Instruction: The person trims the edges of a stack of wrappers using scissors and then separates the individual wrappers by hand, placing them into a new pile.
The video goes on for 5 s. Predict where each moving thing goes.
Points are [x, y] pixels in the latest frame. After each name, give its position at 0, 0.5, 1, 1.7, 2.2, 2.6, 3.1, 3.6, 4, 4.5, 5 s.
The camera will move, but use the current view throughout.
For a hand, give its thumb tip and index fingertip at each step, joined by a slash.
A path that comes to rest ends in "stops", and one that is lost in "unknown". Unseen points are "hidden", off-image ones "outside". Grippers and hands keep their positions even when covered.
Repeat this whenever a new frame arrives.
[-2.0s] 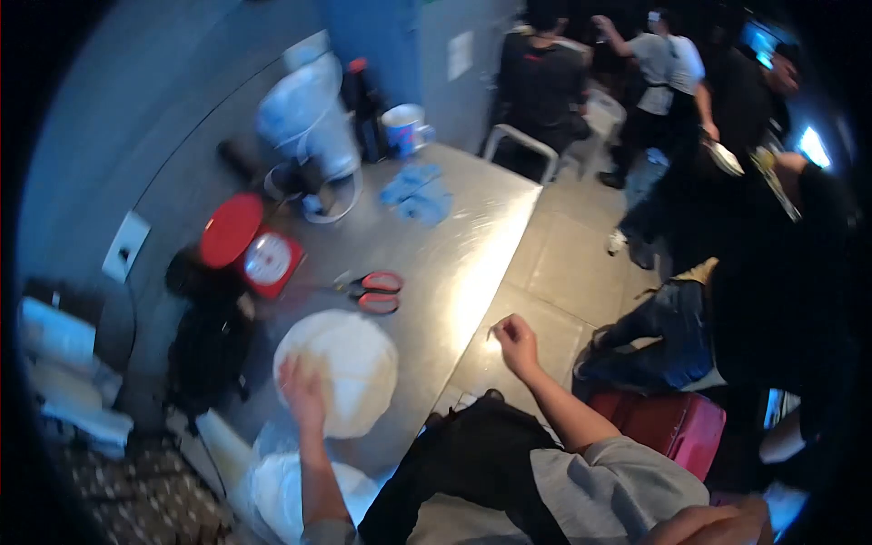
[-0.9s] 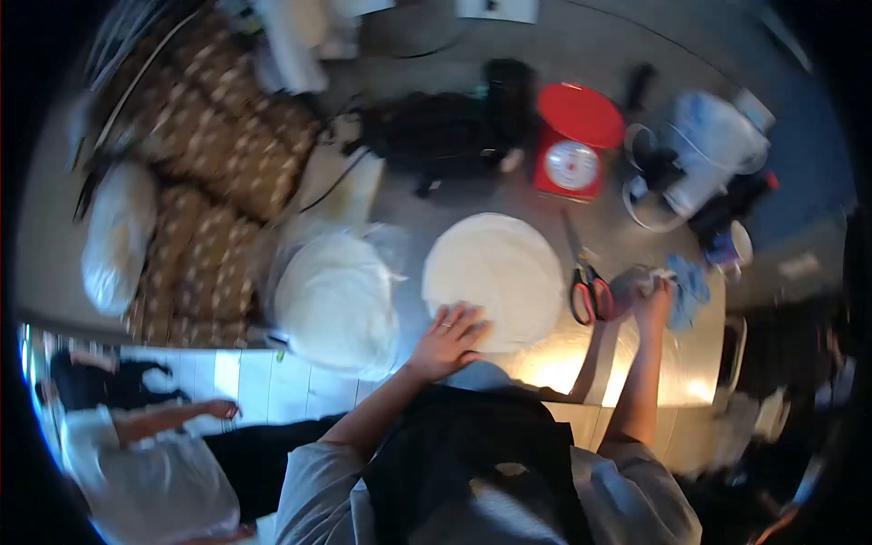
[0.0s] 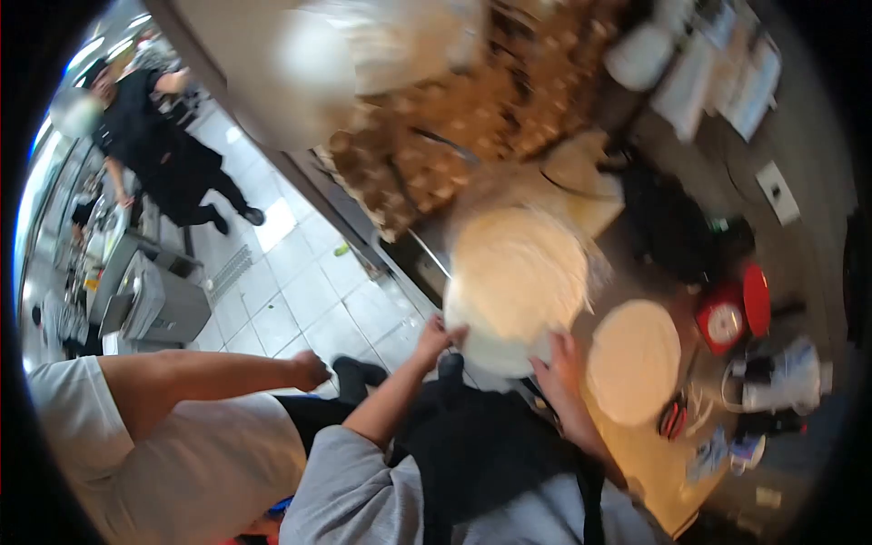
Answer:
thin round wrapper: [511, 300] [537, 296] [522, 292] [521, 285] stops
left hand: [465, 323]/[451, 320] [519, 279]/[533, 258] [464, 305]/[466, 303] [475, 302]/[478, 300] [483, 311]/[479, 301] [478, 290]/[478, 290] [484, 296]/[483, 296] [476, 296]/[470, 291] [483, 283]/[478, 280] [481, 286]/[478, 279] [490, 288]/[489, 268]
right hand: [536, 359]/[551, 334] [564, 343]/[580, 329] [531, 344]/[537, 333] [485, 317]/[490, 307] [495, 306]/[498, 304] [488, 310]/[492, 308] [492, 300]/[496, 297] [496, 299]/[498, 301] [495, 295]/[497, 294] [508, 293]/[508, 293] [496, 298]/[502, 291]

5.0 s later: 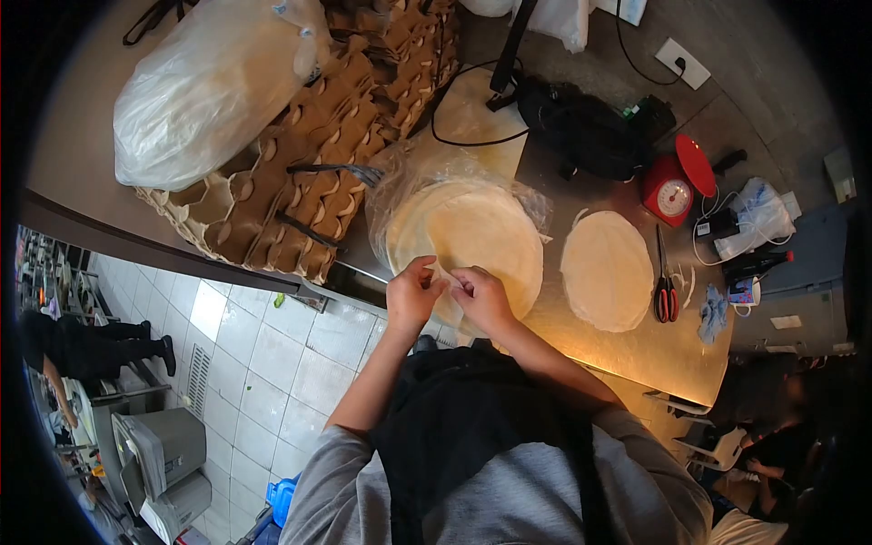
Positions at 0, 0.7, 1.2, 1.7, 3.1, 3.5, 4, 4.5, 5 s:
left hand: [443, 280]/[432, 261] [441, 279]/[441, 271] [437, 276]/[433, 273] [436, 276]/[432, 271] [439, 270]/[437, 268] [433, 266]/[432, 265] [439, 261]/[439, 249] stops
right hand: [454, 287]/[455, 277] [455, 288]/[450, 272] [454, 286]/[450, 273] [455, 289]/[447, 273] [454, 271]/[453, 268] [456, 264]/[456, 260] [451, 265]/[450, 257] stops

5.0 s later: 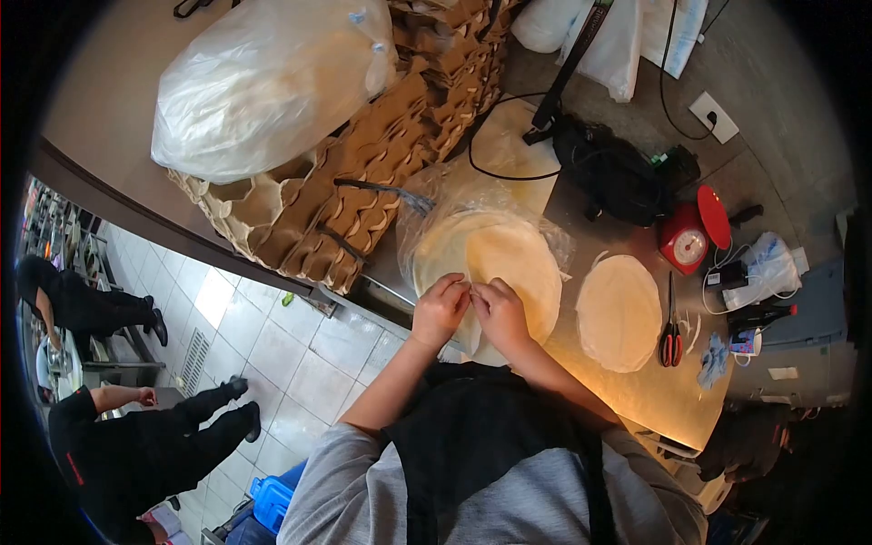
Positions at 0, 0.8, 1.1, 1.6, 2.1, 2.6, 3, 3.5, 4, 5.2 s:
thin round wrapper: [503, 283] [503, 284] [491, 285] [485, 284] [478, 275] [481, 277] [483, 281] [497, 290] [499, 294] [583, 322]
left hand: [466, 295]/[467, 287] [468, 299]/[469, 288] [469, 304]/[466, 293] [457, 291]/[449, 280] [448, 296]/[442, 287] [450, 292]/[448, 288] [453, 292]/[447, 279] [450, 291]/[440, 273] [442, 296]/[438, 277] [545, 312]/[539, 305]
right hand: [477, 299]/[475, 289] [477, 300]/[476, 289] [477, 297]/[475, 291] [467, 288]/[463, 277] [457, 277]/[453, 272] [455, 284]/[455, 278] [463, 281]/[463, 277] [462, 290]/[461, 281] [463, 311]/[465, 290] [512, 355]/[565, 299]

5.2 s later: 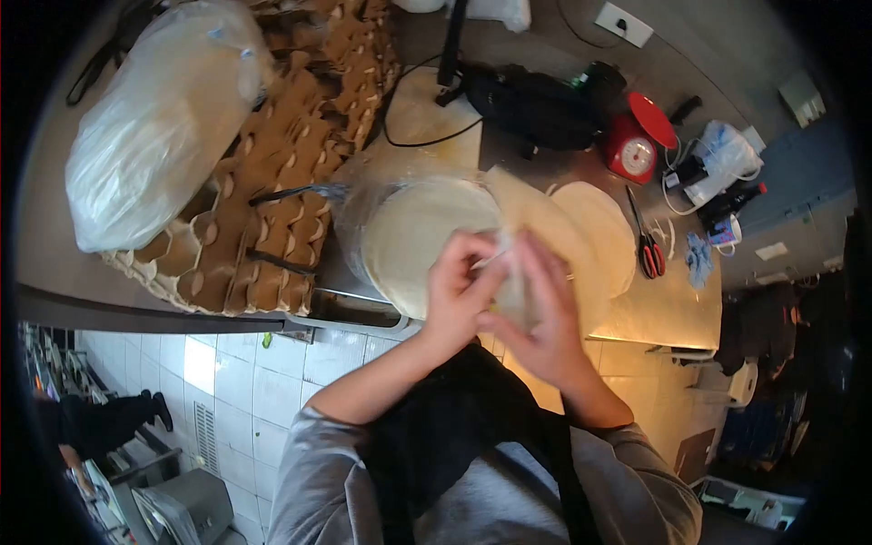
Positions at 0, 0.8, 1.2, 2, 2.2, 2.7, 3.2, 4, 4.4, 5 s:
thin round wrapper: [548, 256] [462, 272] [464, 273] [441, 276] [437, 275] [444, 278] [440, 273] [474, 273] stops
left hand: [504, 260]/[495, 254] [418, 306]/[417, 303] [428, 309]/[427, 305] [412, 306]/[410, 304] [410, 304]/[408, 304] [407, 296]/[405, 293] [416, 284]/[414, 280] [406, 266]/[404, 265] [430, 249]/[423, 245] [424, 245]/[411, 238]
right hand: [484, 316]/[520, 238] [435, 309]/[432, 296] [432, 302]/[434, 292] [442, 288]/[442, 288] [442, 287]/[444, 287] [451, 274]/[451, 273] [440, 275]/[444, 279] [451, 266]/[455, 266] [446, 267]/[451, 265] [447, 254]/[449, 254]

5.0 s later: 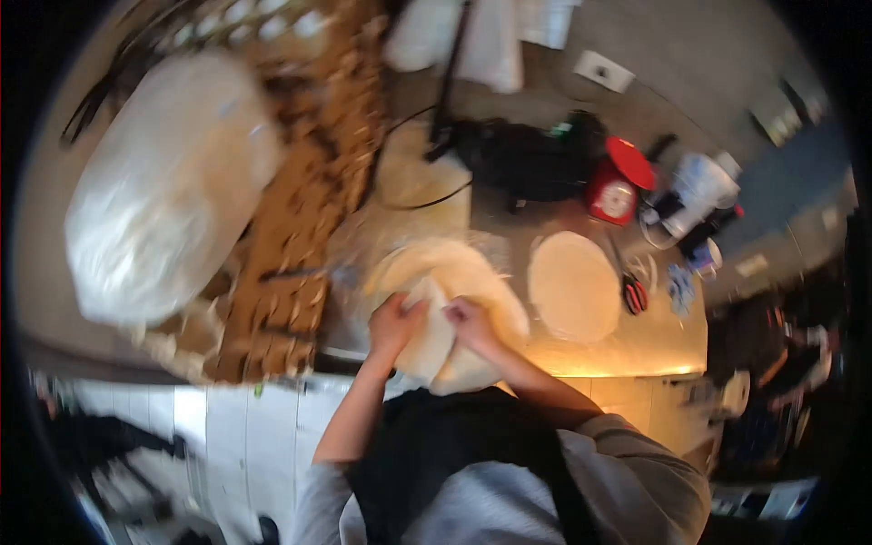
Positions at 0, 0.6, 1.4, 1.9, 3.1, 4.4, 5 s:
thin round wrapper: [466, 327] [473, 331] [471, 326] [476, 331] [491, 344] [455, 333] [454, 333]
thin round wrapper: [420, 335] [444, 315] [421, 323] [425, 320] [453, 330] [411, 336] [409, 337]
left hand: [422, 305]/[408, 298] [447, 323]/[428, 289] [437, 293]/[423, 264] [442, 282]/[437, 275] [472, 303]/[467, 306] [412, 307]/[403, 306] [418, 302]/[408, 300]
right hand: [443, 312]/[444, 312] [446, 315]/[445, 306] [455, 298]/[461, 293] [469, 306]/[469, 300] [488, 321]/[491, 313] [442, 319]/[446, 312] [452, 324]/[458, 317]

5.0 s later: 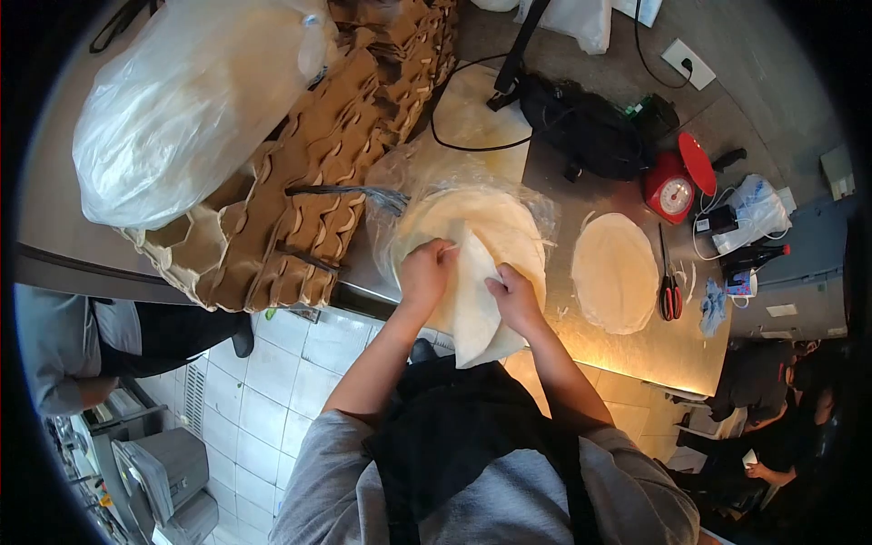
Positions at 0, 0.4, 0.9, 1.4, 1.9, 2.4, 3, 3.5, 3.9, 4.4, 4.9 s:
thin round wrapper: [486, 292] [487, 291] [497, 294] [510, 296] [518, 298] [542, 305] [582, 325] [619, 346] [630, 353] [693, 357] [711, 363]
thin round wrapper: [439, 286] [438, 285] [451, 284] [454, 284] [460, 283] [468, 288] [478, 294] [489, 295] [487, 291] [482, 281] [481, 277]
left hand: [455, 251]/[445, 247] [440, 246]/[432, 234] [484, 285]/[461, 244] [485, 281]/[466, 240] [505, 291]/[487, 248] [503, 289]/[492, 250] [503, 290]/[492, 250] [503, 291]/[493, 252] [505, 293]/[497, 255] [504, 293]/[495, 251] [474, 244]/[466, 215]
right hand: [486, 282]/[494, 275] [489, 274]/[496, 277] [519, 277]/[524, 279] [541, 281]/[543, 282] [552, 281]/[552, 284] [589, 292]/[588, 297] [645, 323]/[637, 330] [697, 346]/[686, 348] [708, 356]/[697, 358] [753, 369]/[744, 369] [757, 363]/[751, 360]

